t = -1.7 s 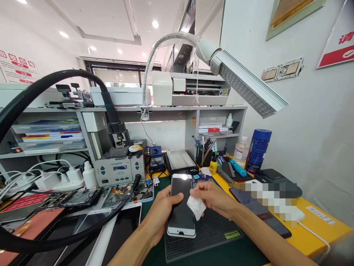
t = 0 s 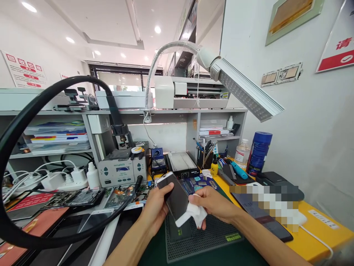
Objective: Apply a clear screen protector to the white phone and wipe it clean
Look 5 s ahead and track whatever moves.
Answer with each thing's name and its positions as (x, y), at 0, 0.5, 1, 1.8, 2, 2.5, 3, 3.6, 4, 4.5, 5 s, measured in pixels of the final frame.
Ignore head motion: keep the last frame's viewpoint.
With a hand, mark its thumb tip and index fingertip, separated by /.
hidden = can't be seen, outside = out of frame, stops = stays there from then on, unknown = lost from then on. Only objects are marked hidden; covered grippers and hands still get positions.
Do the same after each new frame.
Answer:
white smartphone: (175, 198) (187, 224) (178, 187) (180, 192) (174, 199) (184, 225) (181, 222) (184, 231) (183, 240) (184, 208) (175, 200)
white cleaning wipe: (196, 214) (198, 200) (199, 194) (198, 198) (194, 221) (199, 194) (199, 197) (195, 199) (198, 209) (200, 193) (193, 213)
left hand: (175, 184)/(175, 184) (193, 196)/(197, 205) (172, 184)/(172, 181) (170, 187)/(169, 182) (170, 184)/(171, 181) (191, 197)/(195, 200) (187, 195)/(190, 197) (194, 205)/(201, 211) (199, 218)/(203, 224) (177, 187)/(182, 194) (175, 187)/(178, 186)
right hand: (189, 198)/(193, 212) (193, 183)/(194, 196) (196, 181)/(197, 188) (194, 184)/(194, 193) (188, 202)/(191, 207) (193, 183)/(194, 194) (194, 182)/(193, 194) (191, 191)/(192, 208) (188, 198)/(194, 216) (194, 183)/(196, 199) (188, 201)/(189, 218)

